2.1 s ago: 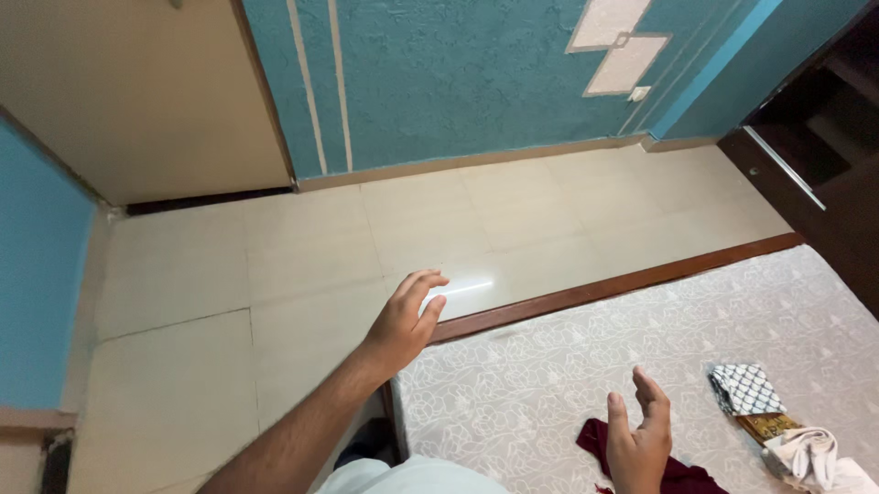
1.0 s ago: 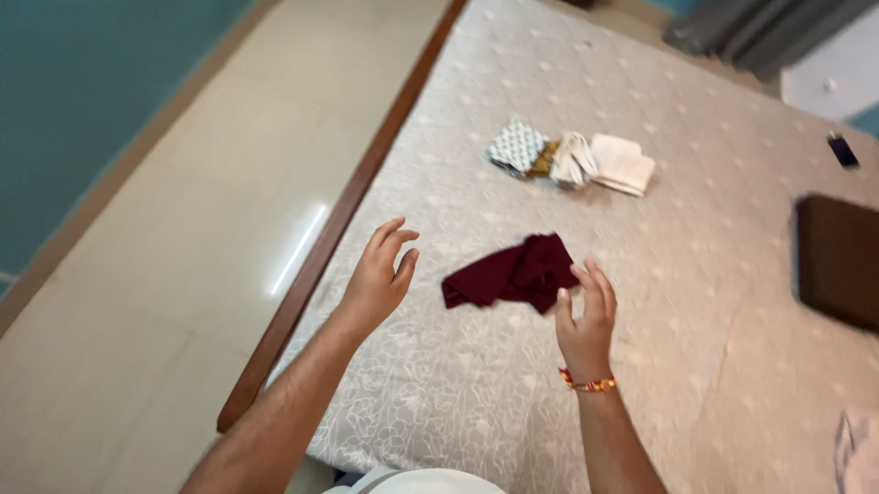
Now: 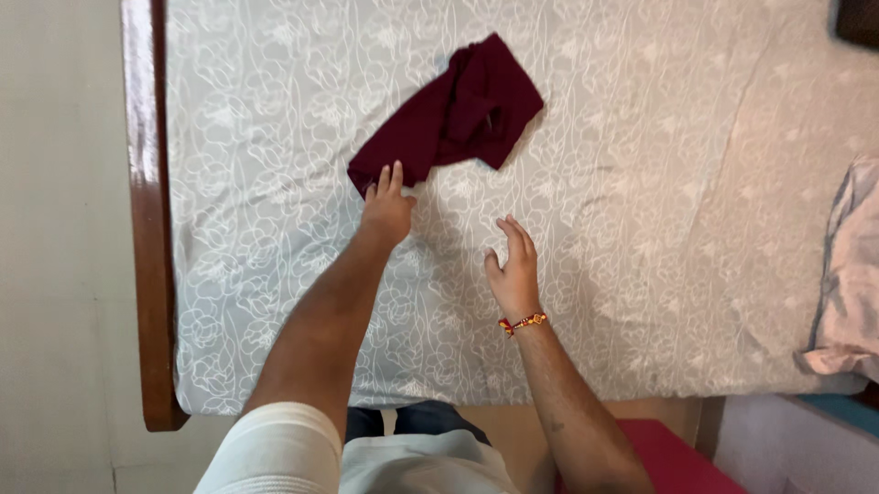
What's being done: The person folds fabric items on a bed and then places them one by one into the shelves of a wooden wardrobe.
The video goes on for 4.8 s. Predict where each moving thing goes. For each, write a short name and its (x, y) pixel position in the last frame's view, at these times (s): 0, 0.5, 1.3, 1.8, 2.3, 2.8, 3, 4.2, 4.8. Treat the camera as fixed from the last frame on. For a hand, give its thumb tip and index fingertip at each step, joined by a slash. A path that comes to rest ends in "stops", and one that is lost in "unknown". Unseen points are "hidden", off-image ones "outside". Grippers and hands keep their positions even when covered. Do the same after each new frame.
maroon cloth garment: (450, 118) (454, 110) (451, 185) (406, 321) (363, 456) outside outside outside outside
left hand: (408, 207)/(412, 204) (401, 176)/(408, 159) (421, 187)/(436, 164) (367, 328)/(383, 289) unknown
right hand: (491, 251)/(500, 221) (495, 257)/(505, 228) (488, 259)/(511, 219) (432, 375)/(464, 307) (414, 485)/(396, 468) outside outside outside/(380, 443) outside

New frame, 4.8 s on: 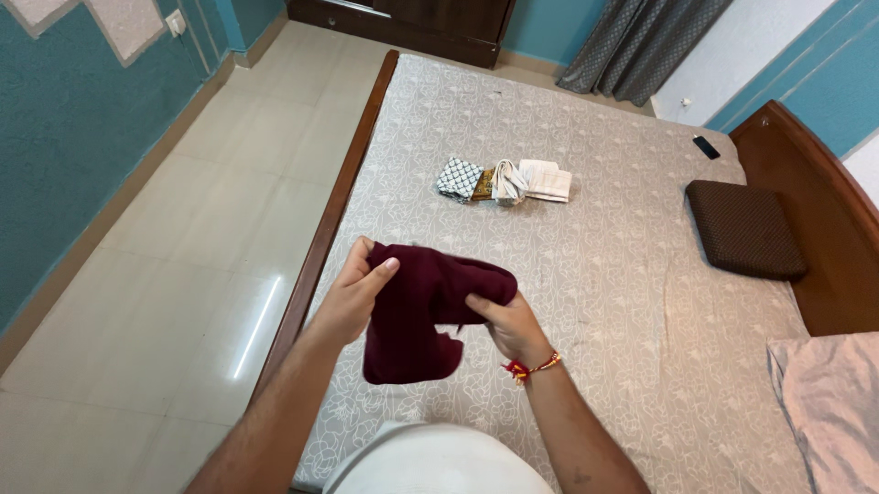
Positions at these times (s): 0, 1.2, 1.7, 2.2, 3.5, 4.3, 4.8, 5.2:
maroon cloth garment: (426, 302) (411, 326) (413, 327) (390, 340) (369, 341) (400, 378) (436, 361) (446, 344)
left hand: (392, 261)/(388, 258) (360, 313)/(361, 277) (361, 310)/(368, 278) (358, 292)/(366, 277) (320, 320)/(318, 299) (325, 373)/(320, 363) (367, 357)/(350, 333) (361, 351)/(366, 330)
right hand: (468, 298)/(461, 274) (476, 288)/(473, 272) (477, 314)/(484, 278) (475, 321)/(474, 310) (432, 327)/(435, 299) (446, 329)/(445, 324) (482, 306)/(484, 300) (498, 290)/(500, 281)

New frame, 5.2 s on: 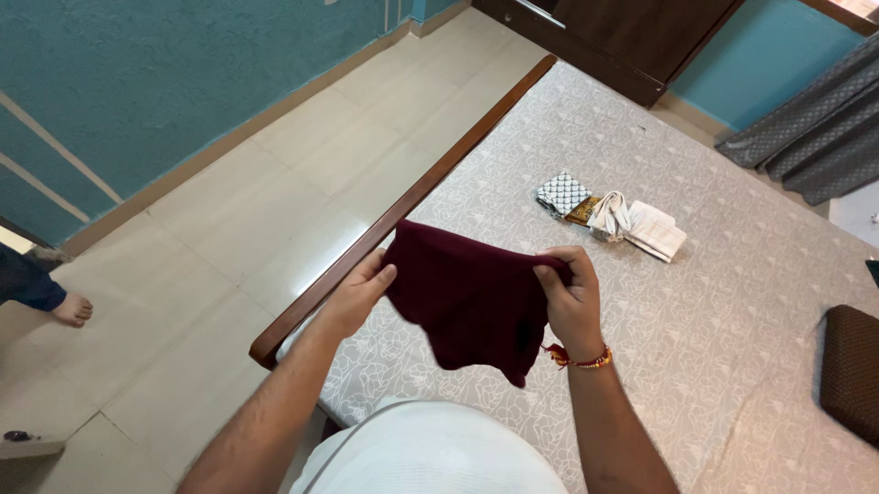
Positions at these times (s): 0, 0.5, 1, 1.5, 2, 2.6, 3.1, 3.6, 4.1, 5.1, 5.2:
maroon cloth garment: (467, 296) (482, 297) (470, 307) (467, 305) (461, 290) (463, 300) (465, 320) (465, 311) (455, 317) (363, 366) (341, 377)
left hand: (394, 269)/(406, 257) (428, 286)/(440, 280) (458, 271)/(472, 268) (446, 259)/(463, 257) (410, 251)/(423, 242) (391, 257)/(375, 237) (415, 308)/(420, 276) (414, 294)/(416, 282) (406, 295)/(410, 288) (297, 369)/(299, 365) (272, 387)/(274, 381)
right hand: (537, 265)/(543, 258) (567, 244)/(572, 237) (573, 255)/(551, 246) (477, 320)/(462, 297) (527, 290)/(496, 269) (517, 286)/(526, 259) (501, 336)/(500, 288) (510, 313)/(516, 297) (504, 314)/(504, 302) (416, 336)/(414, 325) (396, 343)/(395, 336)

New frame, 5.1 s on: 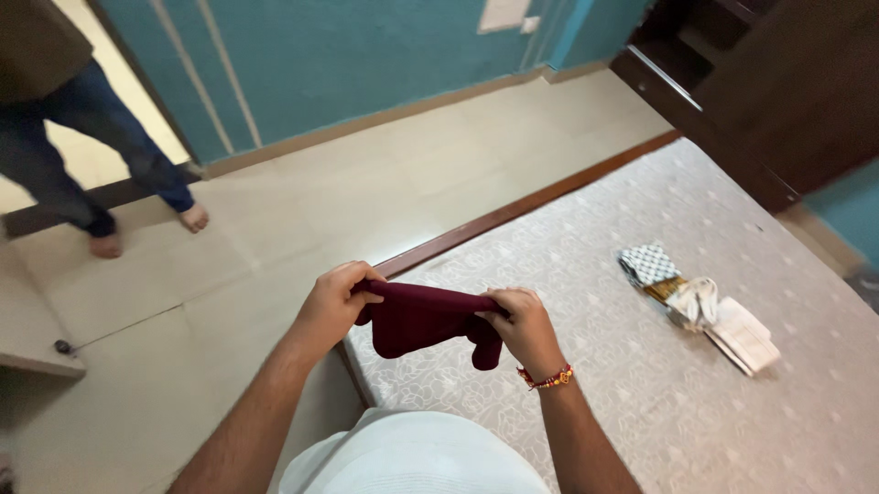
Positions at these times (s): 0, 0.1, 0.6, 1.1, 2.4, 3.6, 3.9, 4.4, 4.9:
maroon cloth garment: (429, 316) (408, 317) (251, 396) outside (10, 405) (70, 303) (67, 298) (80, 278) (109, 246)
left hand: (378, 294)/(381, 291) (354, 300)/(359, 295) (171, 402)/(177, 384) outside outside outside outside outside (11, 275)/(18, 247)
right hand: (481, 311)/(481, 301) (461, 310)/(462, 304) (319, 364)/(317, 345) (146, 485)/(142, 457) (81, 347)/(71, 331) (126, 254)/(117, 237) (124, 251)/(112, 235) (136, 233)/(125, 217) (161, 205)/(151, 190)

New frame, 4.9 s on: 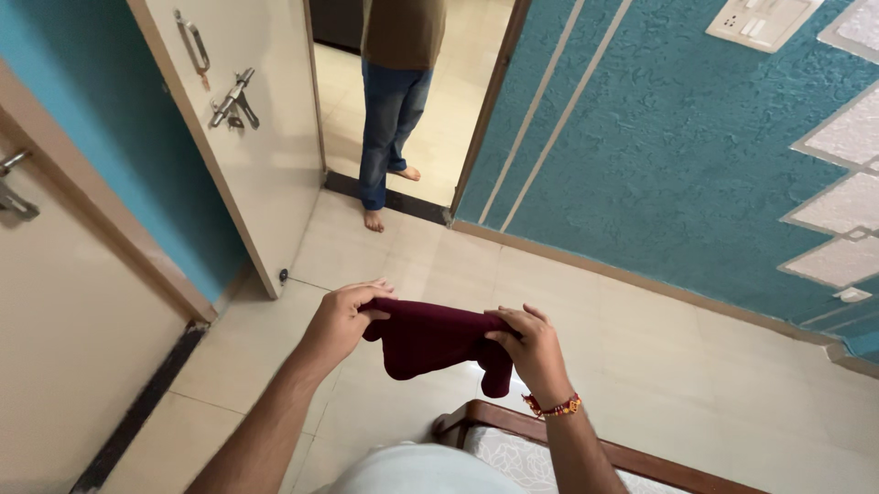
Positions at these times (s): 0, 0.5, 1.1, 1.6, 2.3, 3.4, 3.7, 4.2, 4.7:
maroon cloth garment: (435, 336) (448, 318) (453, 233) (465, 196) (574, 184) (725, 198) (744, 187) (763, 183) (818, 211)
left hand: (373, 313)/(391, 299) (393, 291)/(408, 275) (414, 205)/(426, 197) (437, 167)/(448, 161) (546, 152)/(564, 151) (712, 171)/(728, 169) (733, 164)/(745, 166) (757, 160)/(769, 161) (810, 185)/(821, 188)
right hand: (488, 332)/(489, 314) (500, 318)/(502, 300) (495, 239)/(501, 228) (507, 209)/(514, 199) (611, 201)/(617, 193) (752, 220)/(766, 217) (769, 207)/(784, 204) (785, 206)/(800, 204) (847, 235)/(855, 234)

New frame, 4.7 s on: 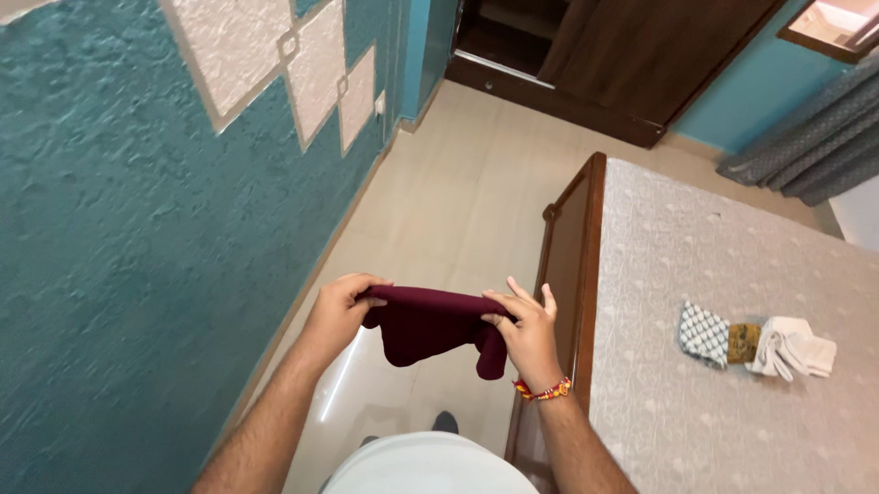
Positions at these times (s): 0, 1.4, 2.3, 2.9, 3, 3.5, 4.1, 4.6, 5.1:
maroon cloth garment: (433, 321) (485, 112) (489, 50) (540, 22) (544, 21) outside outside outside outside
left hand: (378, 301)/(389, 289) (449, 92)/(458, 83) (463, 29)/(468, 22) (514, 8)/(518, 2) (517, 7)/(522, 2) outside outside outside outside
right hand: (487, 313)/(485, 298) (520, 117)/(523, 103) (520, 57)/(524, 45) (567, 25)/(569, 15) (571, 22)/(573, 12) outside outside outside outside

